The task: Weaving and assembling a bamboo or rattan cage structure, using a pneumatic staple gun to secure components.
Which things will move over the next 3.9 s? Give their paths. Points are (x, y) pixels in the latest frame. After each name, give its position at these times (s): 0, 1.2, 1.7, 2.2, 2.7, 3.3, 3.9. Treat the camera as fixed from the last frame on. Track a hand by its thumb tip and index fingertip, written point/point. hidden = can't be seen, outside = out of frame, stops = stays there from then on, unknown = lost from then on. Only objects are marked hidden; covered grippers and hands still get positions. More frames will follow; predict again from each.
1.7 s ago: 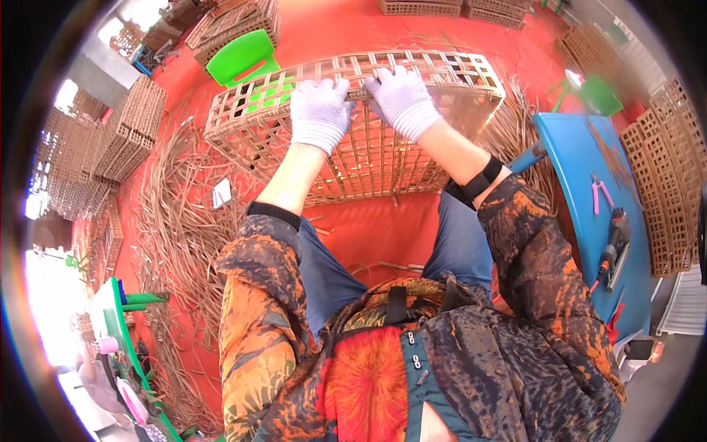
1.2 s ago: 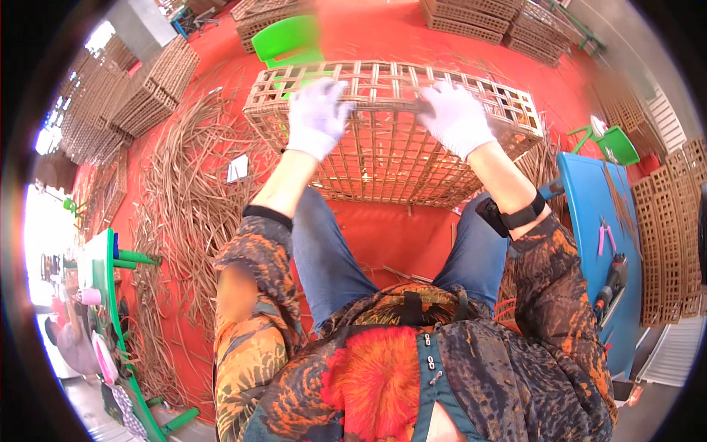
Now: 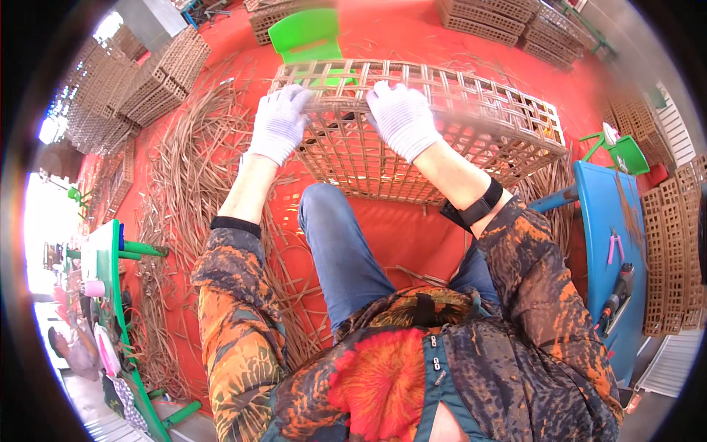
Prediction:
woven rattan cage: (418, 130) (410, 130) (419, 131) (426, 140) (436, 144) (447, 144) (452, 146)
left hand: (306, 118)/(309, 93) (272, 117)/(281, 100) (288, 80)/(292, 63) (306, 84)/(317, 75) (344, 80)/(353, 74) (493, 110)/(498, 101) (499, 110)/(503, 102)
right hand: (376, 108)/(377, 102) (374, 110)/(374, 105) (367, 122)/(370, 119) (362, 138)/(365, 135) (513, 107)/(519, 96) (533, 121)/(535, 117) (529, 119)/(529, 120)

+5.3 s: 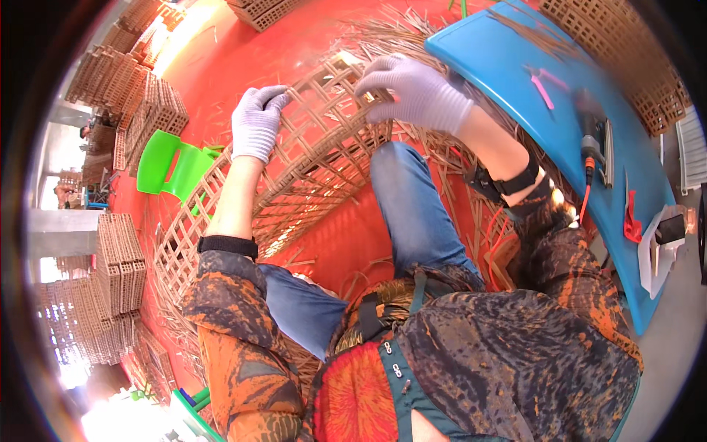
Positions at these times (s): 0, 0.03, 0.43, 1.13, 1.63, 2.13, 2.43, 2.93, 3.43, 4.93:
woven rattan cage: (285, 177) (286, 178) (284, 177) (290, 168) (279, 169) (274, 182) (270, 185) (261, 189) stops
gray pneumatic staple gun: (594, 127) (594, 127) (594, 127) (594, 127) (591, 114) (496, 25) (310, 31) (247, 81) (249, 84) (180, 119)
left hand: (285, 97)/(284, 90) (284, 97)/(284, 90) (282, 97)/(281, 89) (273, 97)/(275, 89) (284, 97)/(282, 92) (267, 116)/(267, 108) (257, 128)/(255, 123) (259, 127)/(256, 124) (258, 124)/(257, 121) (210, 178)/(210, 171)
right hand: (368, 103)/(360, 88) (370, 110)/(361, 92) (367, 127)/(360, 111) (392, 97)/(390, 82) (583, 121)/(594, 110) (498, 40)/(501, 27) (349, 46)/(345, 25) (278, 91)/(286, 60) (280, 92)/(283, 64) (215, 109)/(236, 93)

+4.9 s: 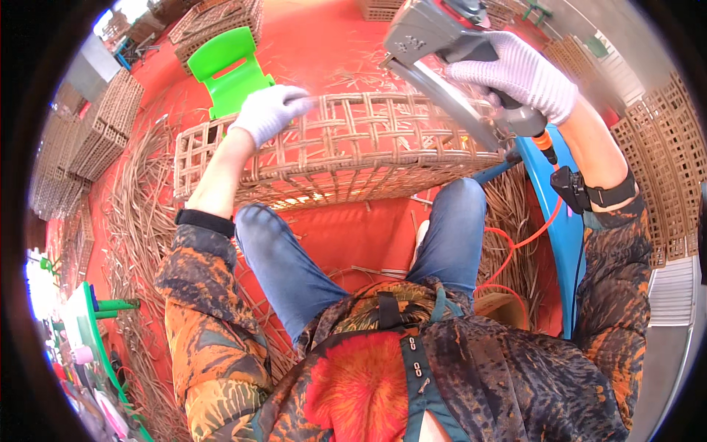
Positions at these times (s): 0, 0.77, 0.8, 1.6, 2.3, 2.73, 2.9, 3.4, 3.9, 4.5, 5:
woven rattan cage: (340, 149) (319, 156) (319, 156) (317, 155) (324, 153) (347, 156) (357, 166) (365, 154) (366, 163) stops
gray pneumatic staple gun: (455, 57) (210, 110) (209, 110) (201, 116) (209, 101) (532, 147) (561, 171) (578, 180) (585, 201) (584, 199) (575, 195)
left hand: (312, 103)/(307, 98) (272, 107)/(272, 96) (272, 107)/(272, 97) (274, 106)/(272, 98) (277, 106)/(276, 99) (269, 92)/(271, 83) (364, 153)/(369, 130) (427, 156)/(438, 130) (440, 148)/(447, 134) (425, 149)/(427, 130) (433, 153)/(434, 137)
right hand: (447, 72)/(450, 74) (311, 91)/(337, 86) (310, 91)/(336, 86) (306, 89)/(323, 76) (316, 78)/(345, 75) (509, 118)/(506, 108) (531, 158)/(528, 142) (545, 179)/(548, 162) (538, 170)/(533, 141) (526, 165)/(525, 140) (518, 162)/(512, 129)

